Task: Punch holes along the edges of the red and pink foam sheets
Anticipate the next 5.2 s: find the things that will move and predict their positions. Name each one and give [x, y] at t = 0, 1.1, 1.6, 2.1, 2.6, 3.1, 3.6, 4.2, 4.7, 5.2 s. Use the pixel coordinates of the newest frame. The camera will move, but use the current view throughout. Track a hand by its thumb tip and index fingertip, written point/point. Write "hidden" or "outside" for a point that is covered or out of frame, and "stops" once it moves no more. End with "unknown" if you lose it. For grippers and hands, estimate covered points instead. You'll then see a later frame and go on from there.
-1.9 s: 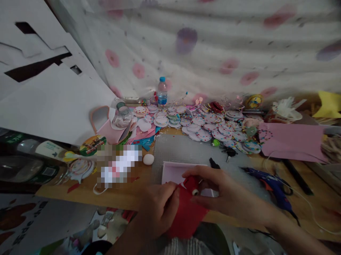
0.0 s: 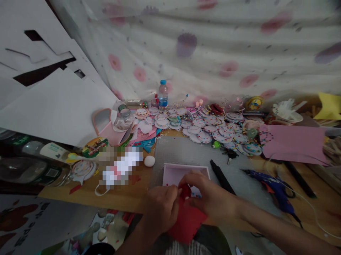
red foam sheet: [186, 222] [186, 216] [189, 217] [188, 219] [184, 219] [173, 226] [184, 226] [189, 217] [193, 211] [189, 218]
small red hole punch: [185, 192] [182, 182] [180, 179] [181, 179] [189, 183] [193, 201] [193, 195] [184, 189] [188, 186] [187, 190]
left hand: [175, 192]/[177, 200] [192, 197]/[189, 178] [186, 191]/[187, 174] [187, 189]/[187, 173] [180, 190]/[185, 181] [170, 202]/[175, 211] [179, 204]/[176, 210] unknown
right hand: [188, 201]/[182, 196] [185, 188]/[180, 183] [184, 185]/[179, 180] [184, 185]/[178, 181] [190, 192]/[185, 186] [195, 213]/[185, 203] [194, 209]/[183, 190] [184, 197]/[176, 188] [188, 191]/[184, 187] [188, 199]/[184, 196]

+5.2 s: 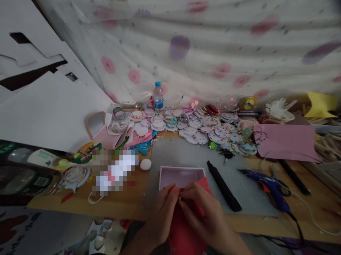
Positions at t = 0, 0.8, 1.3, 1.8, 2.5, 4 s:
red foam sheet: [185, 225] [195, 227] [187, 208] [195, 219] hidden [179, 211]
small red hole punch: [181, 196] [184, 189] [272, 165] [299, 176] [292, 181] [292, 181]
small green hole punch: [213, 145] [213, 145] [213, 145] [213, 145] [208, 144] [187, 176]
left hand: [177, 186]/[183, 192] [193, 212]/[195, 196] [176, 184]/[177, 192] [180, 210]/[184, 213] unknown
right hand: [184, 204]/[180, 202] [186, 197]/[179, 180] [268, 167]/[267, 162] [287, 167]/[296, 171] [212, 145]/[207, 143] [190, 176]/[183, 168]

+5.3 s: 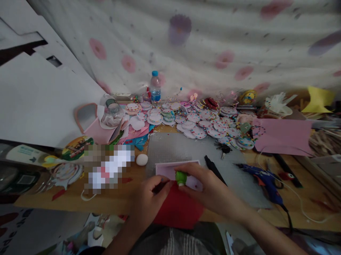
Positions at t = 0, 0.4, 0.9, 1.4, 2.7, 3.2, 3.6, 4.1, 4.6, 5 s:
red foam sheet: [177, 208] [177, 207] [182, 208] [181, 209] [185, 226] [184, 225] [179, 217] [180, 217] [176, 209] [172, 209]
small green hole punch: [181, 178] [180, 179] [179, 178] [183, 180] [179, 185] [179, 184] [178, 182] [174, 178] [181, 170] [183, 173]
left hand: [171, 182]/[173, 187] [171, 181]/[173, 187] [171, 183]/[173, 185] [171, 184]/[174, 185] [170, 180]/[171, 181] [171, 181]/[171, 182] [183, 199]/[177, 168] [180, 187]/[179, 170] [166, 185]/[169, 180] [165, 182]/[161, 195]
right hand: [181, 187]/[173, 170] [182, 187]/[173, 169] [183, 186]/[170, 173] [186, 188]/[174, 172] [176, 200]/[173, 187] [175, 193]/[174, 188] [177, 188]/[172, 182] [174, 183]/[170, 178] [180, 171]/[176, 173] [183, 172]/[178, 173]

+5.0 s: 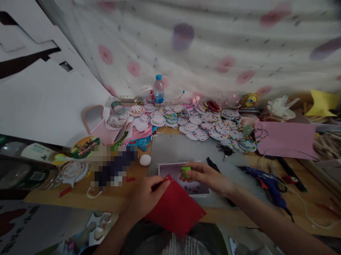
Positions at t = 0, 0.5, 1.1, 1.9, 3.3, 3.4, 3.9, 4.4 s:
red foam sheet: [175, 208] [175, 213] [179, 215] [180, 217] [184, 213] [184, 215] [184, 216] [181, 205]
small green hole punch: [186, 172] [186, 179] [185, 183] [182, 184] [180, 177] [180, 178] [178, 178] [181, 171]
left hand: [168, 181]/[164, 194] [172, 182]/[172, 192] [173, 183]/[175, 190] [172, 181]/[175, 187] [179, 185]/[176, 170] [183, 190]/[179, 167] [182, 187]/[181, 169] [172, 188]/[174, 184]
right hand: [186, 172]/[181, 173] [186, 191]/[184, 182] [187, 194]/[180, 187] [181, 200]/[177, 186] [182, 184]/[176, 178] [181, 184]/[175, 178] [181, 183]/[176, 178] [179, 177]/[177, 175]

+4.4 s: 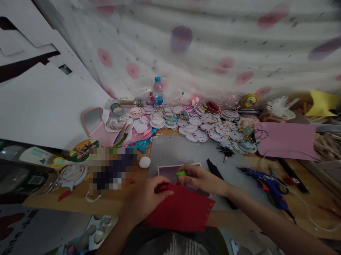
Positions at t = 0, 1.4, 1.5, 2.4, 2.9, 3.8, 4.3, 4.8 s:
red foam sheet: [181, 208] [180, 210] [181, 212] [184, 209] [183, 208] [184, 214] [183, 216] [181, 212]
small green hole punch: [181, 174] [181, 182] [182, 185] [183, 182] [182, 183] [181, 183] [181, 185] [178, 184]
left hand: [172, 191]/[174, 187] [169, 186]/[174, 186] [170, 188]/[175, 187] [171, 185]/[175, 186] [171, 183]/[173, 183] [171, 184]/[174, 186] [172, 185]/[174, 187] [183, 203]/[180, 177]
right hand: [179, 180]/[177, 178] [183, 193]/[174, 180] [185, 194]/[174, 184] [183, 194]/[176, 177] [181, 195]/[175, 178] [180, 199]/[175, 183] [179, 198]/[179, 187] [177, 195]/[174, 187]

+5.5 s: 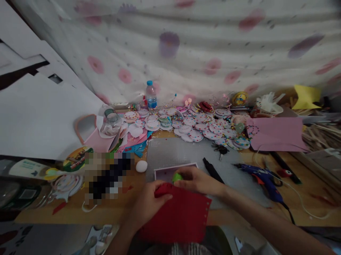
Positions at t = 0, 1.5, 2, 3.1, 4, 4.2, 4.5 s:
red foam sheet: [177, 214] [178, 214] [177, 219] [177, 219] [177, 207] [176, 210] [177, 207]
small green hole punch: [177, 178] [176, 184] [176, 187] [174, 182] [183, 182] stops
left hand: [171, 194]/[172, 185] [167, 186]/[171, 187] [167, 188]/[169, 188] [174, 195]/[170, 176] [167, 188]/[171, 186] stops
right hand: [174, 183]/[177, 186] [176, 200]/[174, 190] [176, 198]/[177, 192] [174, 191]/[173, 186] [183, 192]/[183, 184] [184, 189]/[184, 182] [185, 192]/[181, 182]

